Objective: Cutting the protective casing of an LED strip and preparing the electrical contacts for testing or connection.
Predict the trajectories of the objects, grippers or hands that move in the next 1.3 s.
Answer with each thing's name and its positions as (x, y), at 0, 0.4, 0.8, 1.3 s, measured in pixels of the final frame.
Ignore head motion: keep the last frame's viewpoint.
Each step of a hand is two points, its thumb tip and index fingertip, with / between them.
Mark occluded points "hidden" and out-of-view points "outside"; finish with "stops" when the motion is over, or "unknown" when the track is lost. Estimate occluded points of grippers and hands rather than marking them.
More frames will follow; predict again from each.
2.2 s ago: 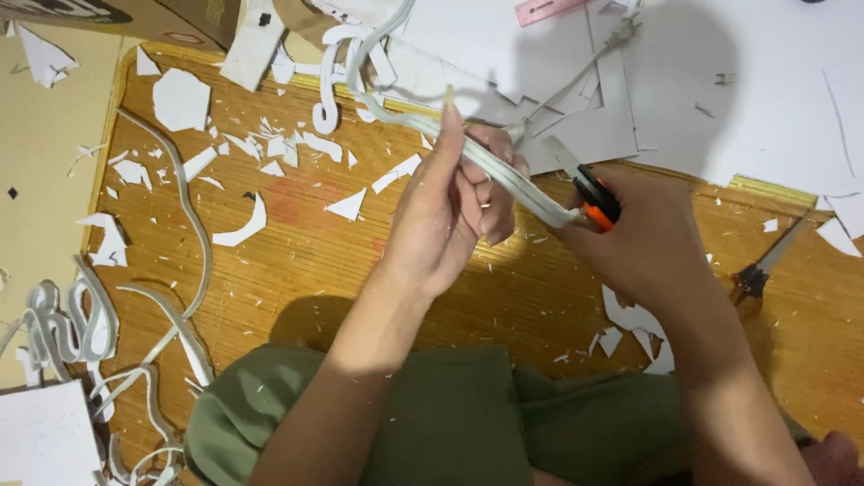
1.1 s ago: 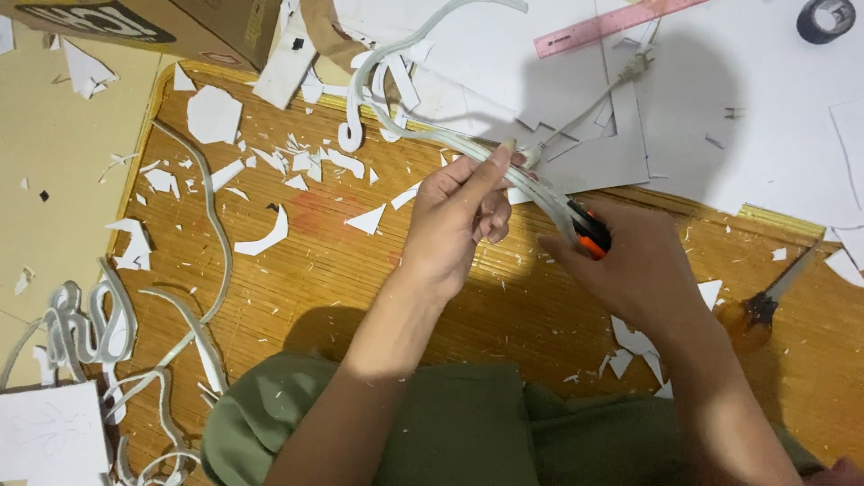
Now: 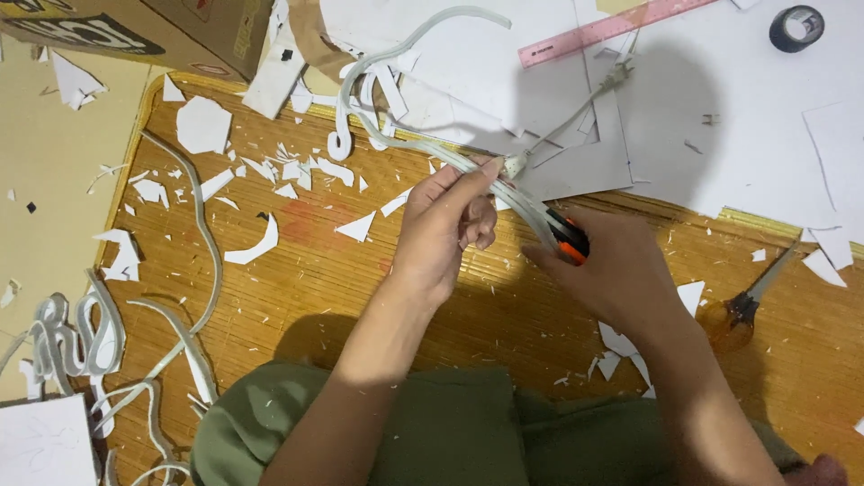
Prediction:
white LED strip: (445, 155) (444, 153) (440, 155) (484, 218)
orange utility knife: (570, 239) (569, 235) (574, 236) (649, 258)
left hand: (490, 173)/(489, 186) (492, 167)/(483, 194) (461, 151)/(503, 194) (613, 259)/(627, 256)
right hand: (534, 255)/(565, 260) (517, 256)/(560, 259) (519, 259)/(565, 246) (536, 344)/(645, 220)

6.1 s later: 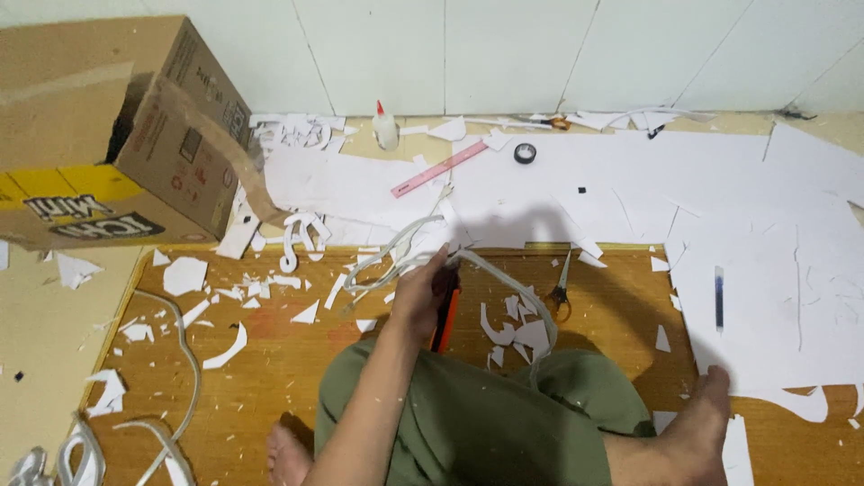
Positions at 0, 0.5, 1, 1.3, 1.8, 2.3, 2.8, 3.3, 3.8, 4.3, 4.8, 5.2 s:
white LED strip: (425, 257) (425, 268) (412, 270) (408, 264) (403, 250) (406, 234) (399, 232) (412, 218) (445, 217) (488, 237) (471, 257) (465, 252)
orange utility knife: (447, 308) (443, 315) (438, 317) (431, 312) (438, 283) (448, 276) (443, 272) (453, 263) (554, 230) (539, 240) (560, 243) (582, 269)
left hand: (446, 247)/(448, 263) (444, 256)/(438, 280) (430, 257)/(423, 285) (423, 258)/(419, 278) (412, 240)/(423, 243) (410, 223)/(425, 228) (397, 223)/(412, 222) (401, 213)/(418, 230) (400, 208)/(438, 231) (487, 242)/(463, 210) (495, 232)/(497, 257) (488, 227)/(490, 249)

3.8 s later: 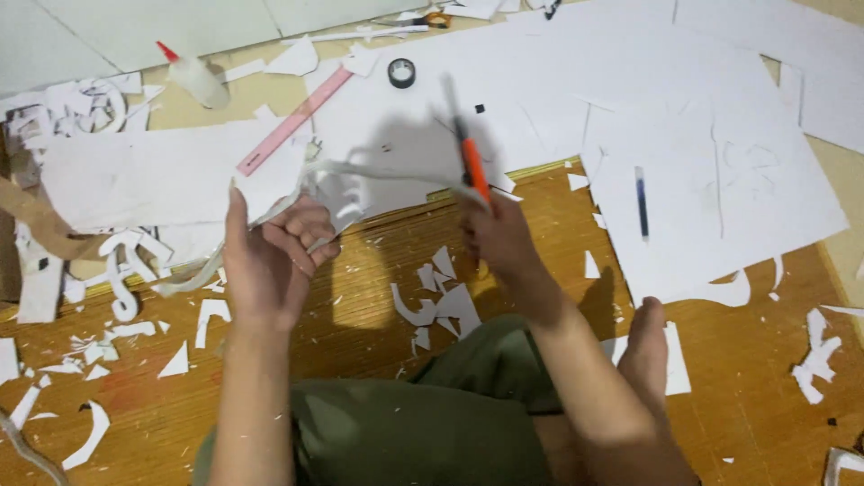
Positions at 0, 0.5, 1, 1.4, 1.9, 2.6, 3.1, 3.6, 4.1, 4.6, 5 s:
white LED strip: (304, 182) (380, 194) (364, 227) (356, 215) (396, 265) (358, 277) (356, 304) (350, 310) (342, 320) (348, 332) (209, 355)
orange utility knife: (471, 159) (453, 180) (483, 172) (516, 192) (466, 210) (397, 232) (424, 236) (433, 241) (439, 263) (428, 316) (308, 293)
blue pen: (641, 204) (641, 204) (641, 204) (641, 204) (641, 204) (641, 204) (622, 211) (632, 200) (610, 197) stops
large white sheet with pen sketches: (709, 182) (709, 182) (709, 182) (709, 182) (709, 182) (703, 193) (708, 191) (717, 177) (558, 210) stops
left hand: (224, 191)/(303, 203) (380, 203)/(332, 160) (388, 186)/(400, 221) (376, 177)/(388, 208) (441, 247)/(427, 252) (425, 218)/(428, 251) (450, 226)/(439, 268) (452, 234)/(437, 277) (452, 262)/(429, 293) (464, 273)/(436, 313) (326, 249)/(324, 280)
right hand: (468, 211)/(466, 212) (445, 198)/(452, 230) (455, 197)/(474, 225) (485, 232)/(526, 224) (457, 258)/(475, 238) (551, 181)/(592, 164) (553, 217)/(581, 198) (553, 191)/(579, 167) (495, 203)/(510, 159) (441, 228)/(408, 196) (389, 272)/(371, 249)

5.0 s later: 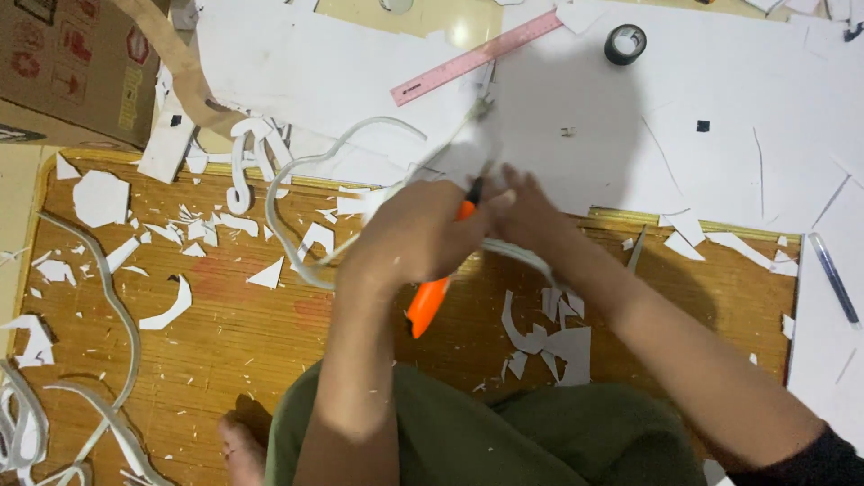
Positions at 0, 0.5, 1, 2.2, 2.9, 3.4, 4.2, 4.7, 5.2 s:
white LED strip: (331, 285) (356, 278) (407, 284) (453, 281) (449, 284) (448, 273) (391, 269) (582, 225) (582, 225)
orange utility knife: (448, 257) (458, 266) (526, 279) (601, 273) (552, 246) (541, 237) (637, 228) (613, 281) (641, 294)
black tape roll: (624, 45) (624, 45) (644, 31) (481, 51) stops
large white sheet with pen sketches: (834, 324) (834, 324) (834, 324) (834, 324) (834, 324) (834, 324) (834, 324) outside outside
left hand: (496, 220)/(465, 243) (506, 224)/(475, 267) (581, 248)/(510, 291) (638, 194)/(622, 226) unknown
right hand: (496, 232)/(485, 200) (499, 235)/(488, 175) (592, 83)/(621, 34) (615, 240)/(611, 214) (533, 241)/(529, 267) (522, 225)/(518, 250) (728, 234)/(646, 212) outside outside/(822, 456)

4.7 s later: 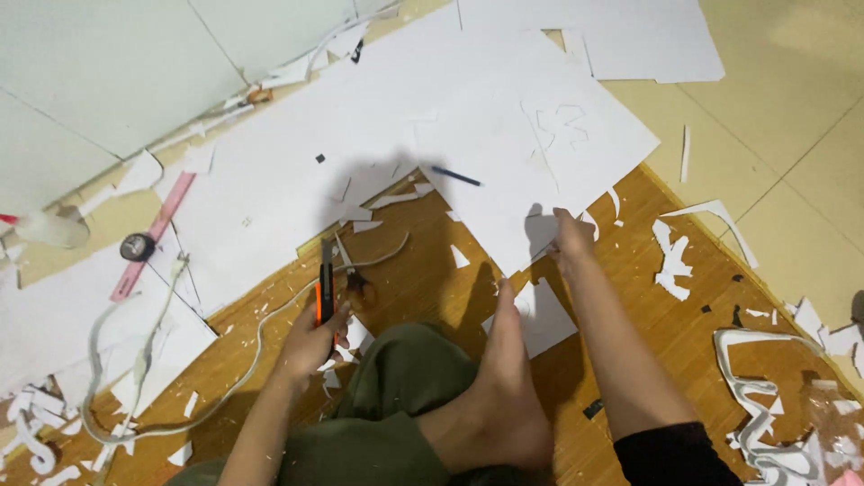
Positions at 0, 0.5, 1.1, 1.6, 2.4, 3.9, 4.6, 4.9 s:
white LED strip: (229, 394) (229, 394) (229, 394) (229, 394) (229, 394) (229, 394) (229, 394) (239, 328)
orange utility knife: (324, 297) (334, 294) (515, 231) (513, 235) (510, 235) hidden (256, 297) (256, 297)
notched white foam board: (628, 34) (628, 34) (628, 34) (645, 30) (665, 11) (378, 212) outside outside
large white sheet with pen sketches: (540, 155) (541, 158) (524, 147) stops
left hand: (345, 307)/(340, 321) (360, 297)/(361, 313) (504, 224)/(505, 213) (501, 220)/(500, 208) (498, 222)/(497, 213) (202, 248)/(229, 248) outside outside
right hand: (555, 208)/(574, 223) (521, 247)/(526, 278) (598, 101)/(602, 93) (606, 61)/(641, 40) (657, 43)/(659, 49) (432, 154)/(441, 171) (318, 134)/(292, 159) (295, 302)/(292, 290)

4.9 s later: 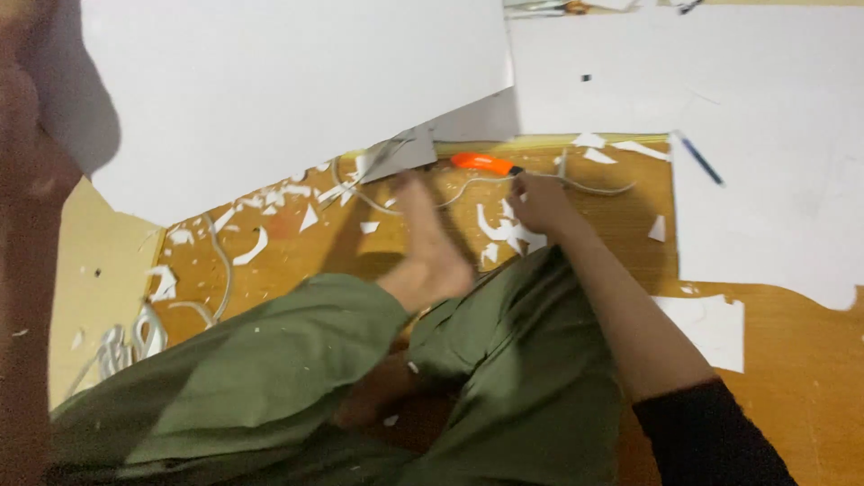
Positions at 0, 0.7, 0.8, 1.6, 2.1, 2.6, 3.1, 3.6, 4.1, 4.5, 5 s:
white LED strip: (452, 198) (464, 168) (482, 143) (631, 107) (525, 142) (318, 186) (292, 202) (300, 200) (307, 199) (302, 200) (298, 199)
notched white foam board: (270, 88) (242, 152) (242, 159) (241, 272) stops
left hand: (125, 73)/(179, 95) (112, 155)/(126, 140) (123, 183)/(120, 176) (412, 236)/(393, 197) (449, 242)/(443, 190) (324, 144)/(351, 162) (290, 157)/(317, 170) (295, 153)/(324, 166) stops
right hand: (513, 201)/(516, 192) (497, 171)/(516, 177) (529, 146)/(540, 145) (713, 98)/(695, 92) (592, 59)/(577, 97) unknown

